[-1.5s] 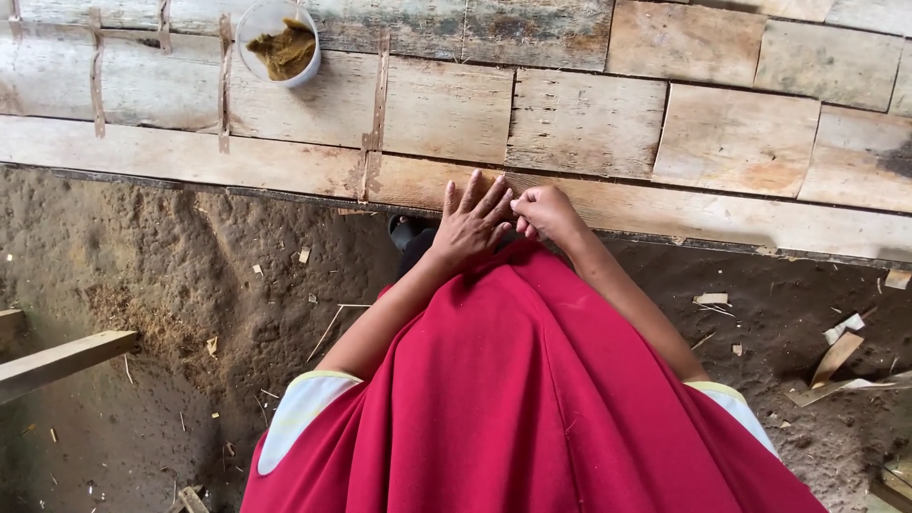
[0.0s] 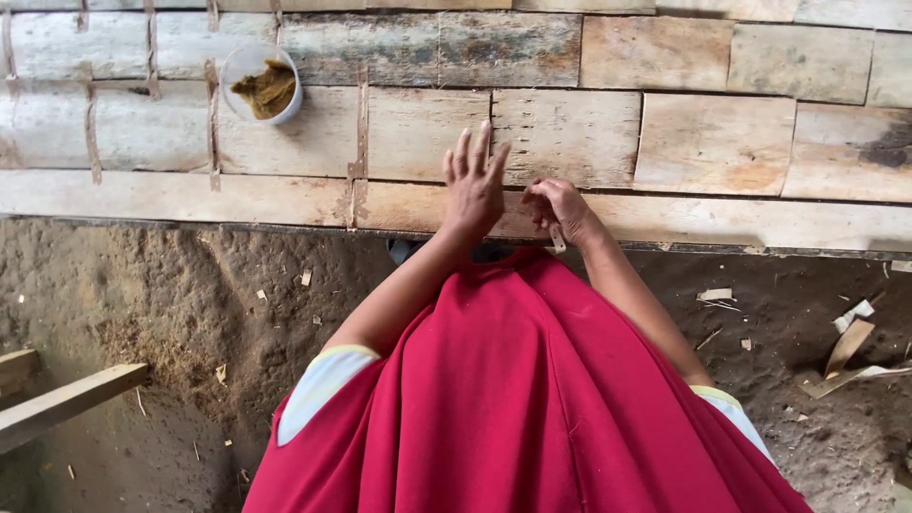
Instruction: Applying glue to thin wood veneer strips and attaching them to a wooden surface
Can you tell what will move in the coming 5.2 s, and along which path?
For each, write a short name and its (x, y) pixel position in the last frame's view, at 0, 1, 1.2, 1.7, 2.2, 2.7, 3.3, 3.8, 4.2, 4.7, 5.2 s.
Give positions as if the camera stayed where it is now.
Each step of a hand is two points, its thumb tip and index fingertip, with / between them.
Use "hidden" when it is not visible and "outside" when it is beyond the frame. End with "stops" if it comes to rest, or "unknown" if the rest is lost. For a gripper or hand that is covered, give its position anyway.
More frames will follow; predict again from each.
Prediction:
perforated brown veneer tape strip: (556, 237) (443, 140) (355, 140) (273, 160) (271, 239) (355, 181) (502, 204) (500, 192) (499, 212) (499, 221) (467, 265)
left hand: (494, 180)/(509, 144) (433, 184)/(455, 188) (332, 209)/(348, 220) (271, 176)/(283, 183) (131, 154)/(159, 179) (344, 206)/(360, 187) (477, 191)/(488, 160) (472, 195)/(493, 156) (485, 202)/(504, 172) (490, 205)/(506, 177) (498, 202)/(505, 175)
right hand: (532, 187)/(528, 193) (466, 114)/(448, 76) (386, 104)/(364, 60) (307, 169)/(251, 138) (322, 196)/(310, 167) (351, 122)/(349, 124) (501, 221)/(498, 232) (499, 218)/(494, 228) (498, 223)/(494, 234) (497, 225)/(494, 236) (494, 235)/(490, 247)

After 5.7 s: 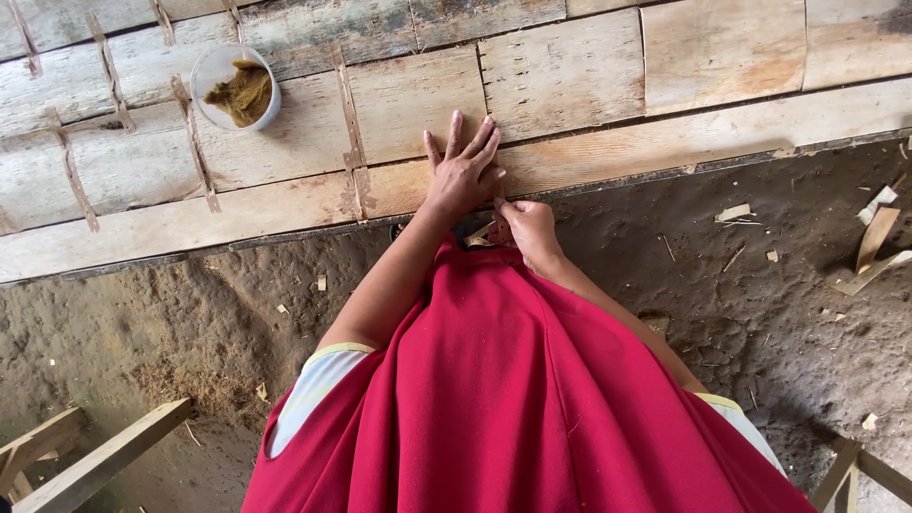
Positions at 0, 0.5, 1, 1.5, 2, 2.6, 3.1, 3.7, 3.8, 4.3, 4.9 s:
perforated brown veneer tape strip: (482, 234) (484, 225) (501, 221) (543, 131) (514, 108) (514, 103) (510, 105) (518, 109) (518, 120) (526, 135) (521, 100)
left hand: (503, 175)/(500, 132) (505, 190)/(499, 133) (502, 199)/(497, 135) (508, 199)/(491, 125) (509, 202)/(481, 124) (508, 196)/(497, 147) (508, 199)/(503, 152) (512, 199)/(498, 144) (513, 200)/(496, 141) (511, 199)/(490, 123) (509, 201)/(481, 124)
right hand: (495, 202)/(494, 214) (499, 211)/(500, 224) (511, 212)/(514, 221) (534, 145)/(548, 140) (489, 143)/(524, 114) (494, 133)/(524, 109) (491, 108)/(526, 104) (498, 136)/(531, 114) (501, 155)/(529, 118) (500, 170)/(533, 134) (495, 130)/(529, 99)

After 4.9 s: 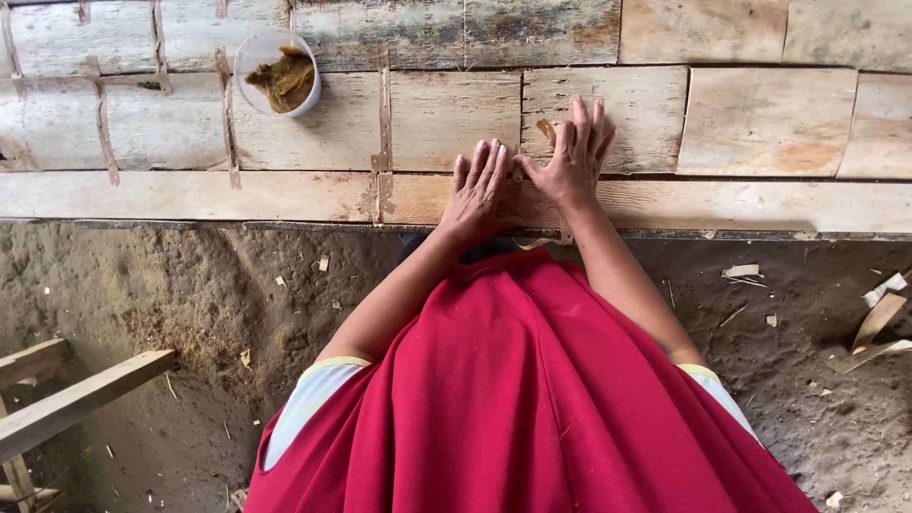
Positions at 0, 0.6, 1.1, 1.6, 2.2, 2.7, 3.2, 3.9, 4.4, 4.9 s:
perforated brown veneer tape strip: (546, 131) (539, 148) (533, 164) (406, 117) (272, 133) (275, 228) (190, 130) (481, 155) (467, 130) (461, 98)
left hand: (519, 227)/(504, 148) (520, 226)/(505, 145) (528, 204)/(514, 139) (395, 169)/(419, 178) (254, 175)/(267, 189) (197, 149)/(215, 164) (201, 161)/(223, 153) (470, 116)/(477, 117) (453, 78)/(454, 79) (460, 29)/(455, 28)
right hand: (516, 156)/(554, 131) (510, 178)/(548, 152) (516, 207)/(547, 165) (431, 111)/(403, 74) (369, 77)/(353, 25) (324, 179)/(285, 141) (233, 90)/(234, 126) (482, 165)/(486, 190) (475, 166)/(475, 190) (457, 147)/(454, 154)

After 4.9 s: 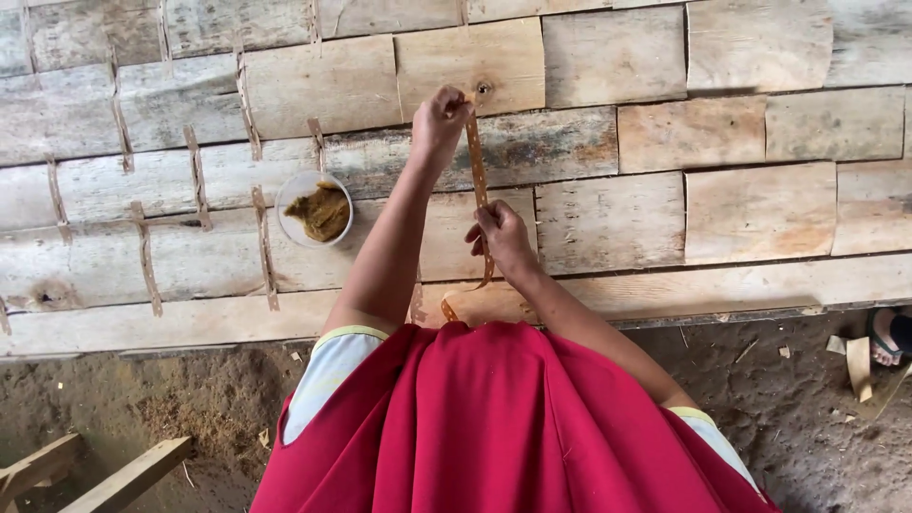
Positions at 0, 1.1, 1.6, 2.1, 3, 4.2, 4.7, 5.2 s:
perforated brown veneer tape strip: (477, 168) (465, 170) (468, 183) (469, 198) (468, 259) (438, 250) stops
left hand: (471, 108)/(466, 106) (460, 119)/(447, 104) (468, 146)/(468, 119) (475, 173)/(470, 126) (479, 203)/(479, 156) (481, 213)/(460, 144) (484, 207)/(463, 133) (480, 210)/(462, 130)
right hand: (477, 213)/(475, 219) (462, 213)/(461, 216) (463, 213)/(462, 217) (463, 215)/(463, 220) (468, 206)/(463, 216) (480, 168)/(496, 120) (458, 132)/(491, 100) (459, 113)/(490, 93)

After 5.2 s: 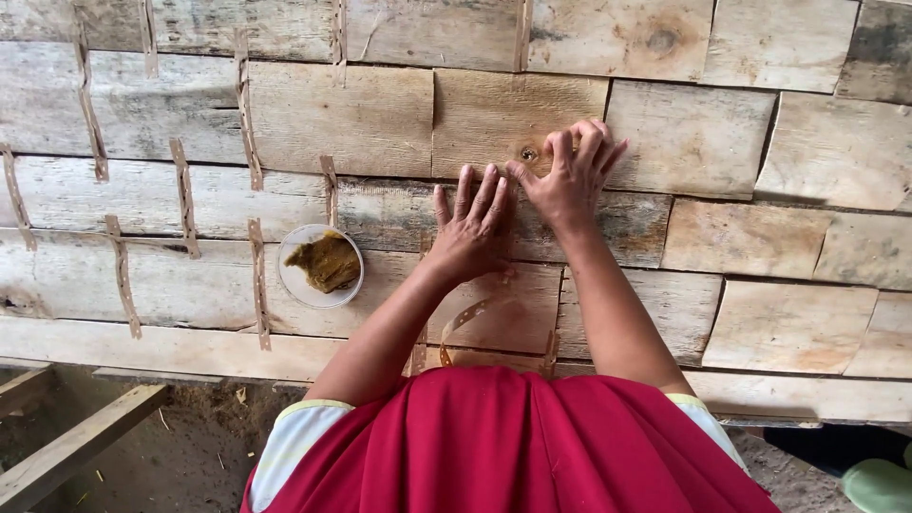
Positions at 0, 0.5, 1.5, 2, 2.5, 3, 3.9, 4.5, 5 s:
perforated brown veneer tape strip: (462, 316) (462, 316) (462, 316) (444, 350) (391, 308) (306, 295) (319, 371) (332, 399) (533, 357)
left hand: (504, 274)/(504, 179) (513, 269)/(497, 173) (497, 214)/(498, 177) (469, 267)/(468, 260) (369, 331)/(386, 322) (316, 286)/(339, 291) (251, 323)/(276, 338) (346, 390)/(372, 376) (504, 304)/(519, 267)
right hand: (504, 160)/(549, 149) (504, 179)/(548, 161) (498, 263)/(524, 235) (481, 276)/(481, 257) (435, 226)/(440, 227) (363, 232)/(343, 221) (375, 278)/(348, 236) (354, 339)/(332, 317) (539, 353)/(536, 358)

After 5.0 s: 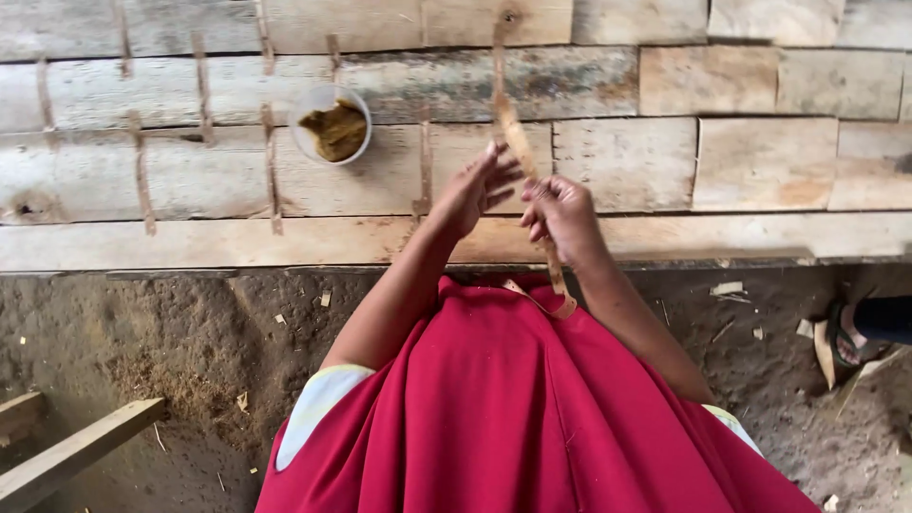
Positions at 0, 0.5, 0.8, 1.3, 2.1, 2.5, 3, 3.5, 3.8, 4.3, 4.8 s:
perforated brown veneer tape strip: (524, 160) (542, 167) (546, 159) (544, 161) (549, 179) (551, 189) (558, 204) (570, 288) (574, 286) (588, 233) (590, 223)
left hand: (493, 146)/(503, 143) (522, 118)/(520, 117) (537, 97)/(534, 97) (535, 102)/(526, 100) (547, 140)/(547, 109) (554, 150)/(550, 115) (554, 165)/(555, 130) (547, 194)/(550, 147) (548, 207)/(550, 149) (551, 204)/(537, 135) (548, 201)/(545, 133)
right hand: (531, 178)/(531, 197) (540, 216)/(535, 222) (539, 214)/(535, 217) (539, 209)/(535, 218) (545, 208)/(542, 221) (546, 208)/(542, 222) (547, 212)/(541, 227) (546, 211)/(540, 228) (537, 217)/(534, 230) (577, 143)/(608, 126) (538, 113)/(578, 95)

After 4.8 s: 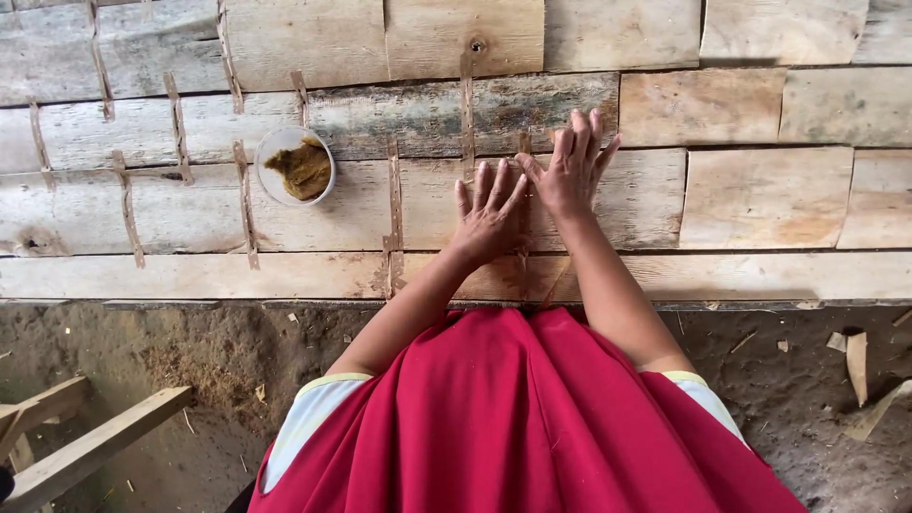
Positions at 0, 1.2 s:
left hand: (527, 243)/(522, 175) (528, 236)/(510, 161)
right hand: (513, 155)/(556, 134) (519, 175)/(555, 149)

